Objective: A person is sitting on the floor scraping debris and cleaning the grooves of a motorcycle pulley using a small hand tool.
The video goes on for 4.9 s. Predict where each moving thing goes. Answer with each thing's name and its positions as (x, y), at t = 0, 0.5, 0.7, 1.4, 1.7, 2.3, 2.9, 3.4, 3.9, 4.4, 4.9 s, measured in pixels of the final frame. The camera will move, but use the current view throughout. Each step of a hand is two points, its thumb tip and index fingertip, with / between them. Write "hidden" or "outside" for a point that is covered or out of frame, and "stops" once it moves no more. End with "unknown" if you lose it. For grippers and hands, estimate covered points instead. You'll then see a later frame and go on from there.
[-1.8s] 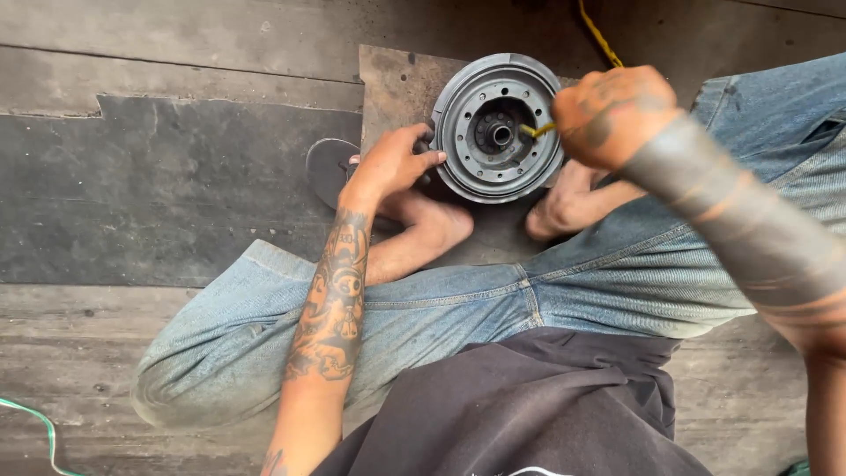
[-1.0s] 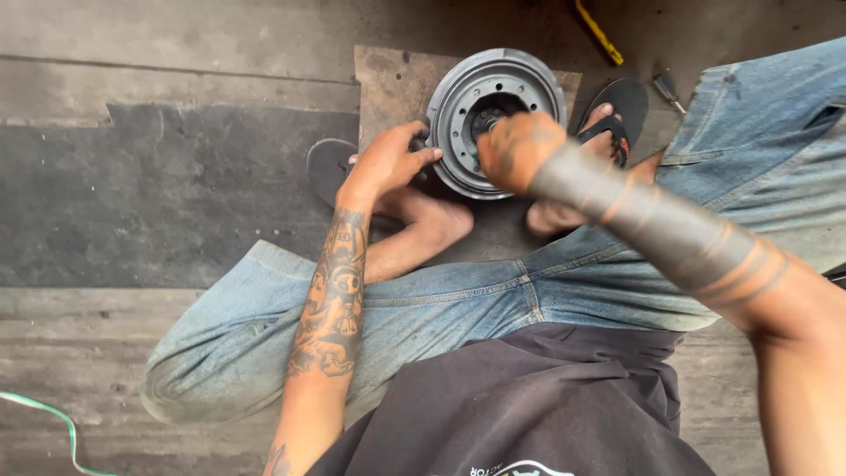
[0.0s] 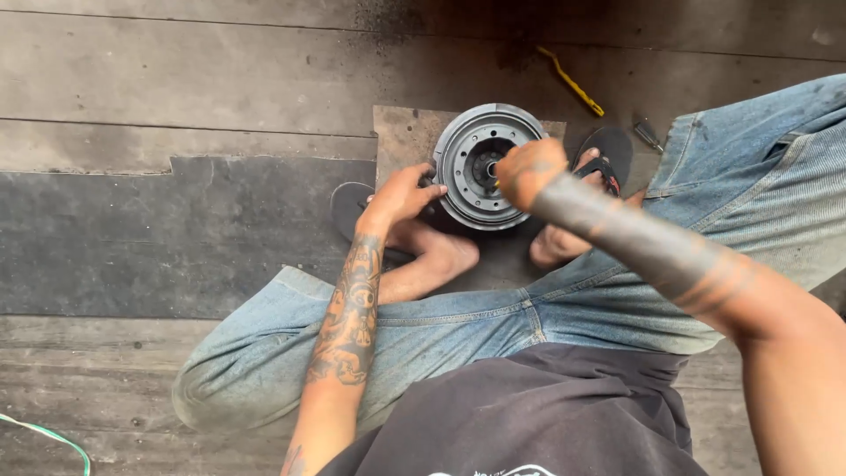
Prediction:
yellow-handled wire brush: hidden (517, 170) (475, 150) (524, 180) (541, 138) (515, 165) (509, 160) (517, 149) (525, 132) (562, 122) (577, 113)
right hand: (511, 168)/(521, 175) (534, 156)/(539, 172) (483, 140)/(501, 157) (535, 142)/(544, 158) (560, 118)/(580, 134) (533, 171)/(552, 177) (516, 166)/(530, 175) (508, 158)/(514, 153) (512, 148)/(516, 148) (548, 128)/(547, 137) (565, 115)/(561, 118)

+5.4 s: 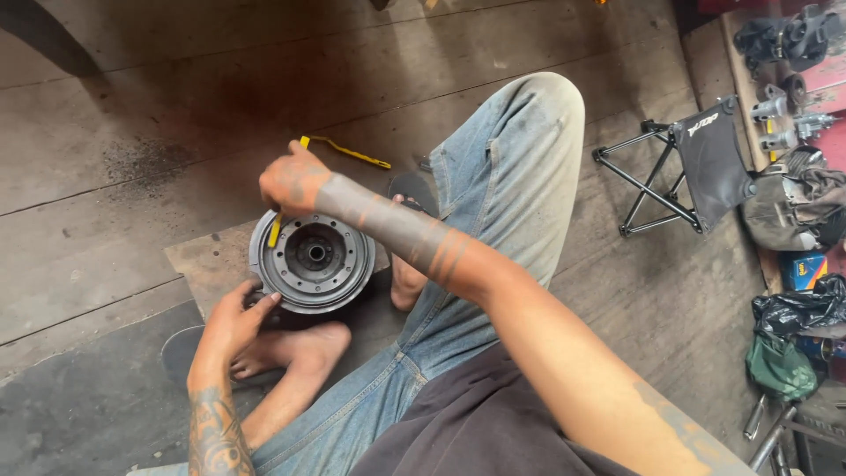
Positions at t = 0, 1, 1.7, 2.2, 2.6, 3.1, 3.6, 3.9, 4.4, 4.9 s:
yellow-handled wire brush: (287, 193) (274, 236) (275, 248) (332, 201) (351, 307) (312, 208) (373, 256) (324, 248) (289, 226) (277, 241)
left hand: (283, 297)/(267, 287) (254, 327)/(261, 307) (228, 298)/(259, 294) (246, 297)/(266, 297) (277, 299)/(268, 287) (275, 298)/(266, 284) (273, 299)/(269, 288) (273, 300)/(267, 287) (277, 310)/(263, 285) (276, 311)/(266, 291)
right hand: (283, 205)/(284, 216) (285, 247)/(279, 250) (304, 272)/(310, 268) (343, 203)/(346, 199) (358, 297)/(372, 300) (302, 220)/(304, 216) (387, 256)/(390, 258) (306, 250)/(312, 255) (295, 232)/(303, 230) (282, 237)/(288, 234)

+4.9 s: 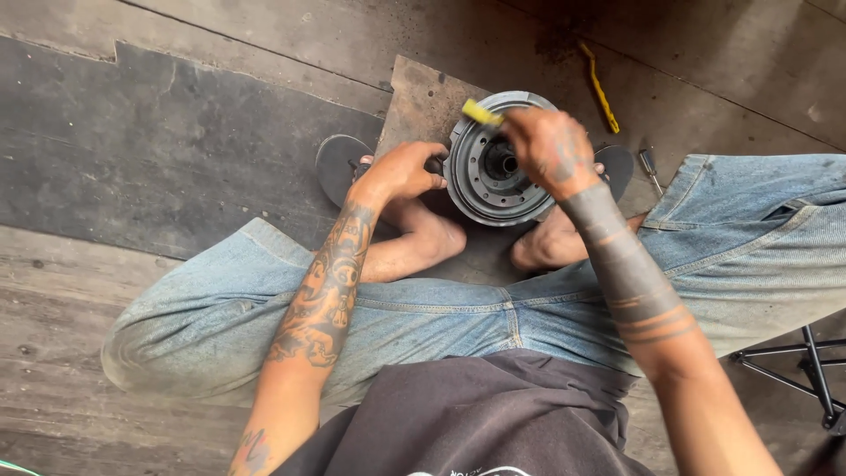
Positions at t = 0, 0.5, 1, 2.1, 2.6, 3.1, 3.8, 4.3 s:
yellow-handled wire brush: (500, 123) (494, 132) (496, 142) (544, 250) (595, 148) (591, 192) (533, 248) (492, 243)
left hand: (446, 184)/(444, 158) (446, 183)/(445, 161) (446, 182)/(445, 162) (449, 167)/(450, 136) (451, 171)/(449, 139) (455, 171)/(452, 138) (453, 166)/(451, 132) (450, 163)/(451, 128)
right hand: (510, 124)/(513, 125) (496, 141)/(497, 140) (499, 147)/(507, 150) (573, 230)/(574, 216) (606, 158)/(598, 157) (599, 201)/(596, 196) (536, 229)/(549, 216) (503, 231)/(502, 232)

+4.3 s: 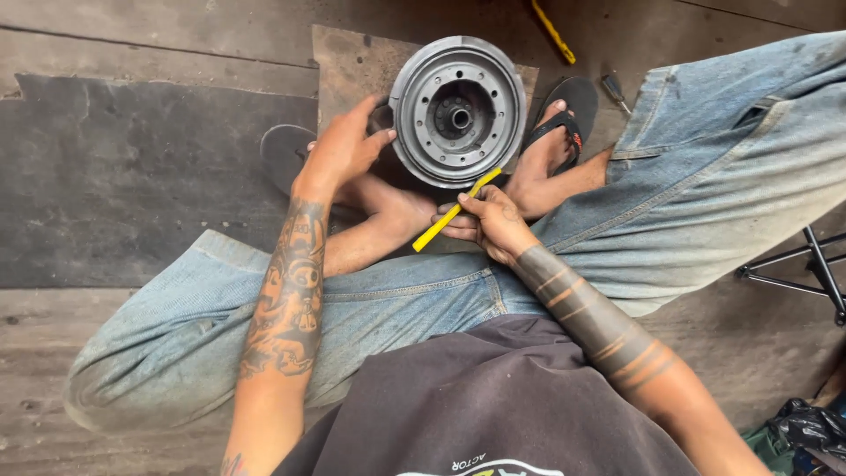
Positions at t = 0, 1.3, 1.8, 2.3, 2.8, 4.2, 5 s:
yellow-handled wire brush: (456, 210) (468, 47) (533, 8) outside (496, 2) (531, 65) (472, 118)
left hand: (389, 135)/(384, 98) (392, 139)/(385, 100) (395, 137)/(389, 97) (393, 141)/(388, 104) (399, 131)/(394, 91) (413, 110)/(406, 67) (383, 148)/(372, 113)
right hand: (464, 195)/(465, 197) (451, 67)/(437, 52) (505, 15)/(520, 10) (452, 23)/(462, 9) (461, 40)/(473, 27) (502, 67)/(517, 55) (483, 113)/(490, 112)

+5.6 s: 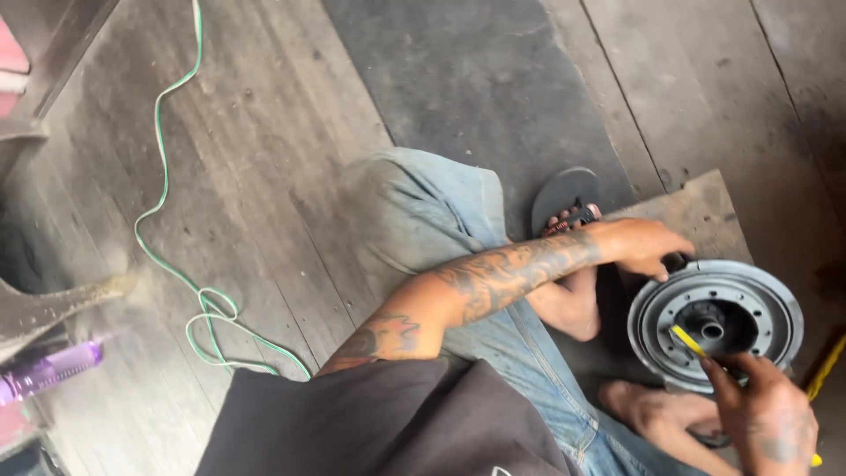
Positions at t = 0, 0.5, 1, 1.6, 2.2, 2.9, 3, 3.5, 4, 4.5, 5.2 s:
yellow-handled wire brush: (730, 381) (768, 389) (773, 402) (742, 361) (723, 365) (703, 381) (709, 401) (719, 357) (685, 360) (733, 367) (637, 353)
left hand: (656, 278)/(688, 257) (667, 270)/(701, 247) (664, 274)/(697, 250) (660, 273)/(691, 249) (648, 278)/(679, 254) (625, 280)/(650, 256) (626, 283)/(652, 260) stops
right hand: (710, 373)/(726, 372) (742, 367)/(760, 374) (745, 380)/(766, 390) (760, 367)/(767, 378) (742, 372)/(748, 379) (697, 378)/(703, 389) (706, 375)/(715, 390) (703, 340)/(705, 338) (702, 370)/(695, 367) (710, 347)/(711, 342) (638, 337)/(637, 333)

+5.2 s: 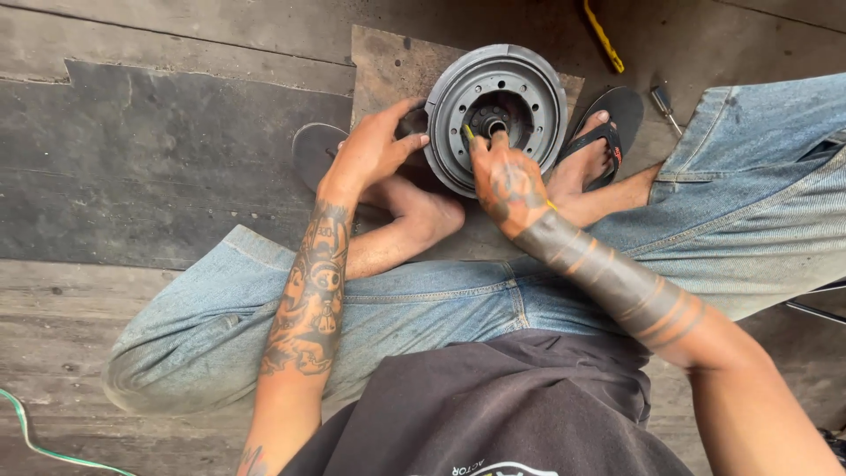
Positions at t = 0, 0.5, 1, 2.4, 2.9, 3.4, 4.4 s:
yellow-handled wire brush: (502, 167) (499, 154) (487, 134) (472, 121) (483, 146) (562, 93) (532, 131)
left hand: (420, 136)/(422, 102) (424, 138)/(421, 101) (425, 134)/(423, 99) (430, 138)/(417, 102) (429, 136)/(420, 102) (433, 136)/(427, 99) (422, 170)/(418, 127)
right hand: (489, 157)/(487, 154) (514, 154)/(514, 164) (490, 146)/(491, 136) (484, 144)/(474, 132) (498, 148)/(490, 152) (537, 114)/(537, 122) (508, 136)/(513, 137)

